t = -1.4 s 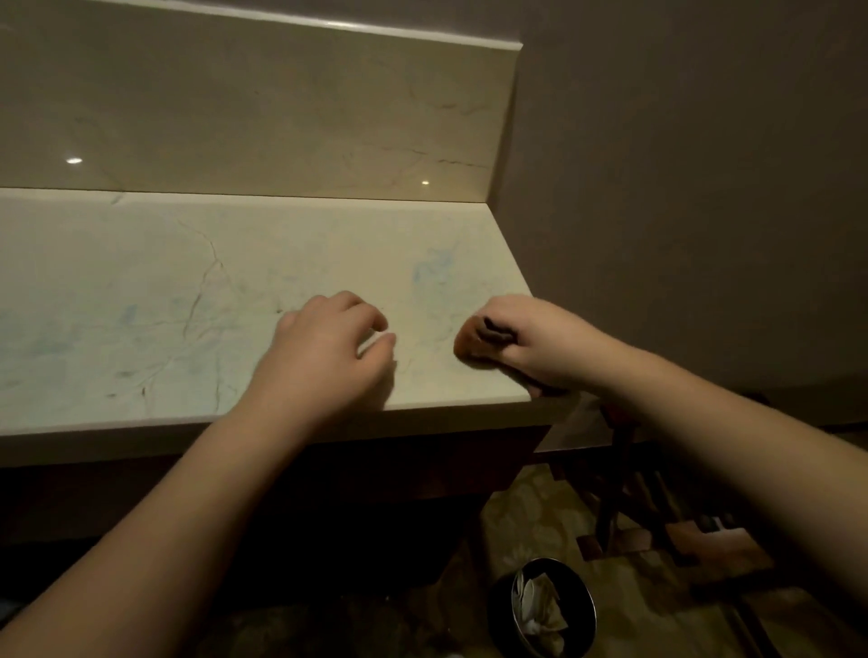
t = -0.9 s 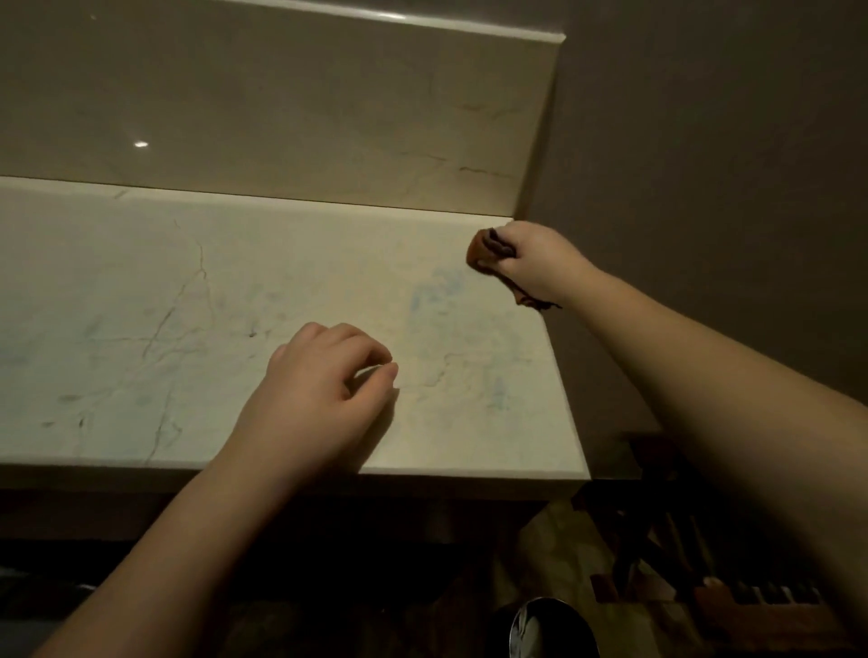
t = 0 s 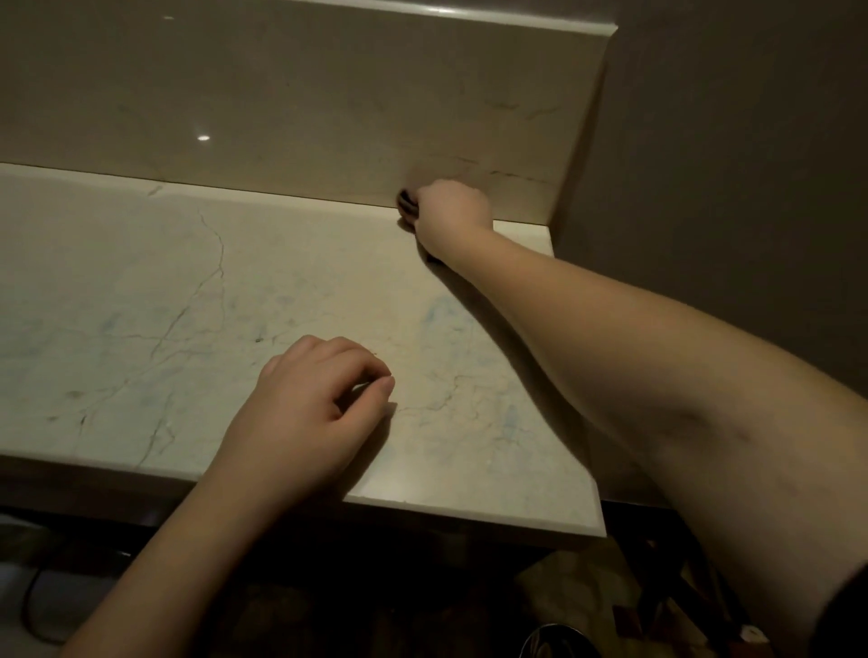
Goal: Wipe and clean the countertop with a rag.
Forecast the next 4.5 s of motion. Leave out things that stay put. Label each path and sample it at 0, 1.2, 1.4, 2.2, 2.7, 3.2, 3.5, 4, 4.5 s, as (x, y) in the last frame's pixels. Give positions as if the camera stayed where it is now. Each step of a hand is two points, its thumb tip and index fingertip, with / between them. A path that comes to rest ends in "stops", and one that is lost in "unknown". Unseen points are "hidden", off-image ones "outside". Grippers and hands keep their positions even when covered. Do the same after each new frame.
brown rag: (410, 210) (455, 250) (435, 391) (455, 333) (428, 481) (375, 303) (320, 372) (388, 361) (170, 448)
left hand: (389, 379)/(394, 386) (368, 398)/(372, 392) (283, 400)/(291, 396) (196, 413)/(212, 406) (195, 417)/(211, 413) (174, 430)/(187, 434) (144, 439)/(157, 437) (138, 438)/(160, 425) (55, 434)/(104, 431)
right hand: (417, 210)/(422, 216) (461, 255)/(466, 253) (448, 394)/(431, 379) (460, 341)/(468, 339) (444, 492)/(417, 472) (371, 310)/(387, 315) (313, 383)/(328, 379) (386, 374)/(396, 372) (180, 473)/(186, 429)

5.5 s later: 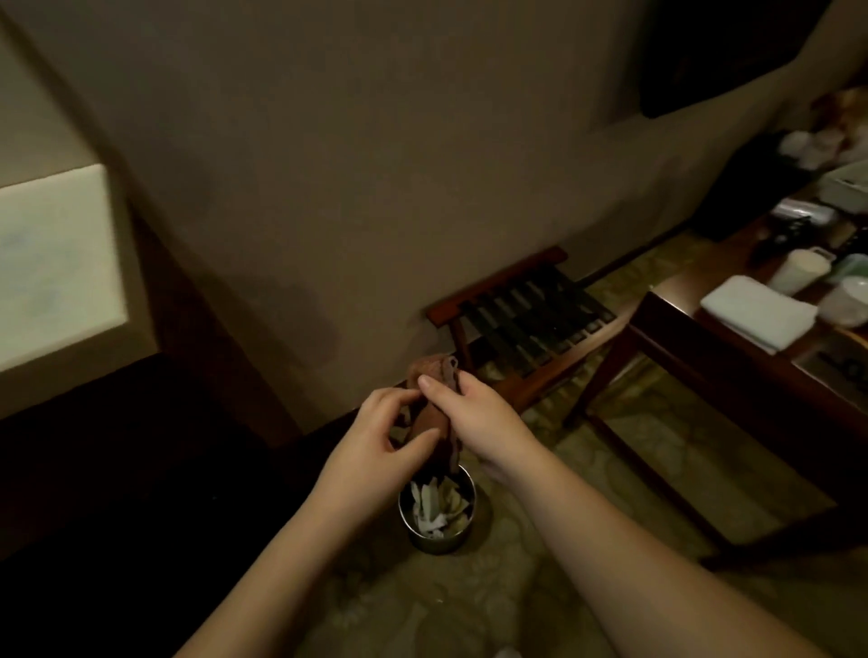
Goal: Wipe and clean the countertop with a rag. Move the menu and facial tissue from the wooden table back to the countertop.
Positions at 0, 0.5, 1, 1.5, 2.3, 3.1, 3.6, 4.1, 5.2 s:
brown rag: (433, 411) (583, 405) (601, 368) (579, 329) (545, 370) (540, 393) (548, 376) stops
left hand: (442, 422)/(431, 382) (601, 443)/(575, 381) (607, 383)/(600, 358) (587, 340)/(577, 330) (521, 352)/(524, 357) (531, 378)/(529, 380) (551, 337)/(553, 343) (660, 268)/(665, 276) (856, 363)/(823, 349)
right hand: (414, 373)/(429, 371) (593, 417)/(572, 391) (605, 380)/(592, 362) (583, 337)/(581, 326) (571, 379)/(560, 375) (549, 398)/(554, 406) (604, 368)/(601, 372) (711, 314)/(704, 316) outside

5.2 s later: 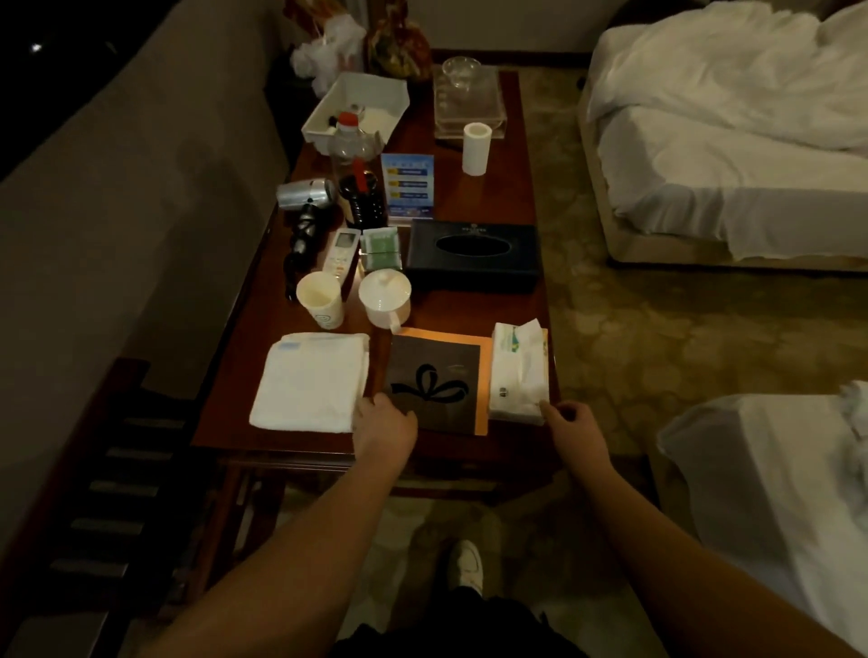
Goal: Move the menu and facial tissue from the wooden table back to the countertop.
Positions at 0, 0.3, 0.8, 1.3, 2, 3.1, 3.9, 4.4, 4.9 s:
brown and orange menu with ribbon design: (438, 381) (442, 381) (450, 386) (440, 395) (369, 365) hidden hidden hidden hidden
white facial tissue pack: (519, 370) (522, 370) (530, 374) (525, 369) (471, 315) hidden hidden hidden hidden
left hand: (410, 407)/(383, 399) (425, 400)/(386, 394) (433, 413)/(419, 412) (409, 422)/(404, 416) (327, 421)/(327, 403) unknown
right hand: (543, 400)/(556, 401) (543, 407)/(551, 407) (552, 402)/(556, 403) (542, 393)/(553, 384) (497, 349)/(489, 324) unknown

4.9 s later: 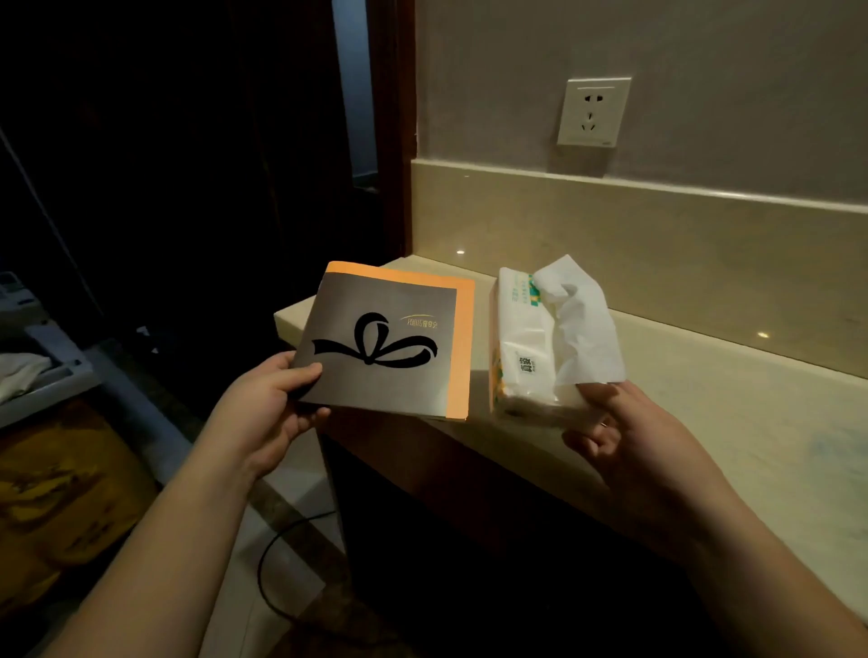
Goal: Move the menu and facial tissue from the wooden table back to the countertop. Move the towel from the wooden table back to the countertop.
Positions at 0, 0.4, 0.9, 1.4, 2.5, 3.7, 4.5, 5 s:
brown and orange menu with ribbon design: (387, 341) (386, 283) (412, 279) (418, 280) (413, 274) (405, 277) stops
white facial tissue pack: (553, 342) (501, 300) (483, 289) (489, 291) (483, 282) (478, 272) stops
left hand: (318, 366)/(327, 350) (344, 281)/(351, 272) (375, 267)/(370, 263) (391, 294)/(389, 267) (390, 282)/(390, 269) (453, 300)/(458, 303) unknown
right hand: (578, 386)/(570, 375) (499, 307)/(495, 306) (481, 285)/(477, 293) (467, 303)/(500, 267) (465, 294)/(477, 286) (537, 345)/(554, 329) unknown

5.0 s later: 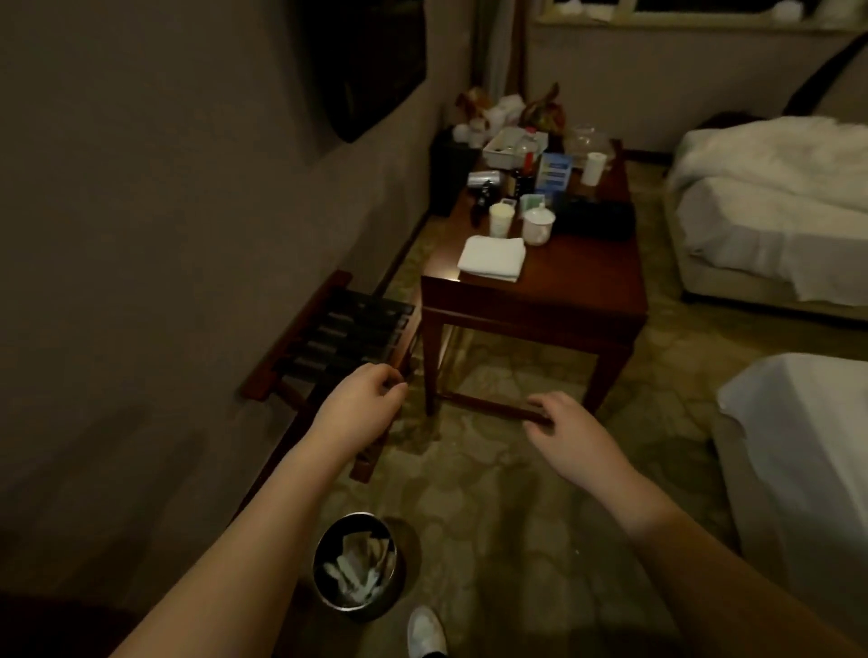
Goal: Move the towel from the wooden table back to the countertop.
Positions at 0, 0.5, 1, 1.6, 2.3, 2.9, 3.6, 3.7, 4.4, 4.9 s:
folded white towel: (492, 258) (492, 258) (492, 258) (496, 256) (500, 268) (444, 266) (344, 498) (318, 591) hidden hidden
left hand: (409, 376)/(409, 373) (435, 277)/(439, 281) (467, 244)/(467, 249) (477, 246)/(461, 252) (489, 253)/(488, 266) (422, 264)/(418, 274) (264, 550)/(263, 546) outside unknown
right hand: (521, 417)/(523, 390) (525, 304)/(534, 292) (527, 254)/(534, 257) (513, 243)/(523, 258) (513, 253)/(513, 262) (450, 242)/(445, 242) (314, 433)/(300, 457) (274, 512)/(260, 541) unknown

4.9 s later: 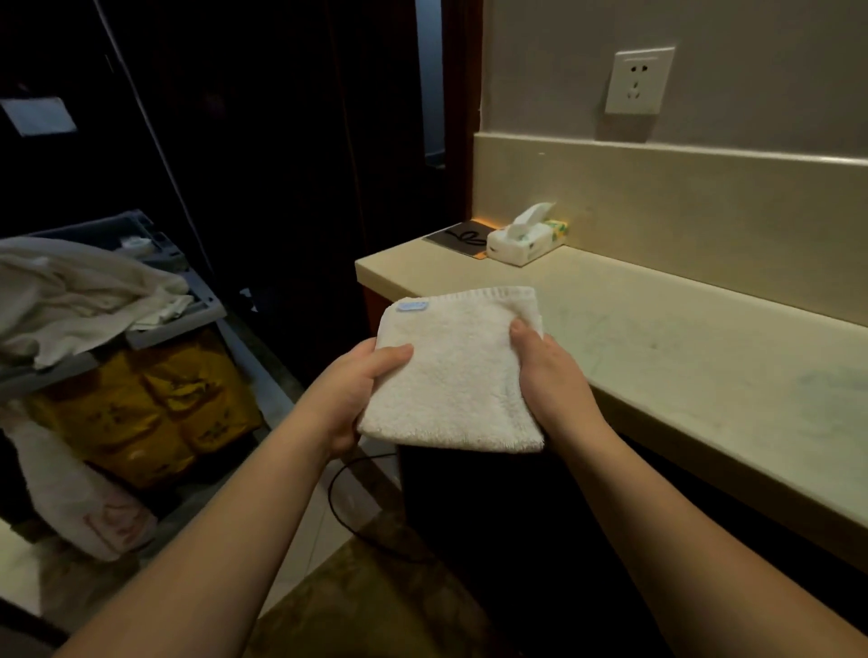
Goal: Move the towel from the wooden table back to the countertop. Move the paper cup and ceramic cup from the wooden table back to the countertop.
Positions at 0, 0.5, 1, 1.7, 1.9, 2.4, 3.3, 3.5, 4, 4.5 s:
folded white towel: (454, 370) (407, 279) (379, 232) (391, 235) (391, 236) (390, 235) (370, 234) (370, 234) hidden hidden
left hand: (408, 351)/(414, 344) (385, 269)/(393, 267) (385, 228)/(390, 231) (402, 233)/(400, 220) (402, 232)/(401, 224) (400, 231)/(400, 229) (526, 340)/(534, 344) (616, 481)/(626, 481) outside unknown
right hand: (523, 317)/(499, 343) (459, 252)/(449, 272) (416, 238)/(445, 223) (423, 246)/(444, 237) (422, 246)/(445, 238) (402, 248)/(445, 240) (572, 404)/(596, 399) (690, 617)/(726, 599) outside unknown

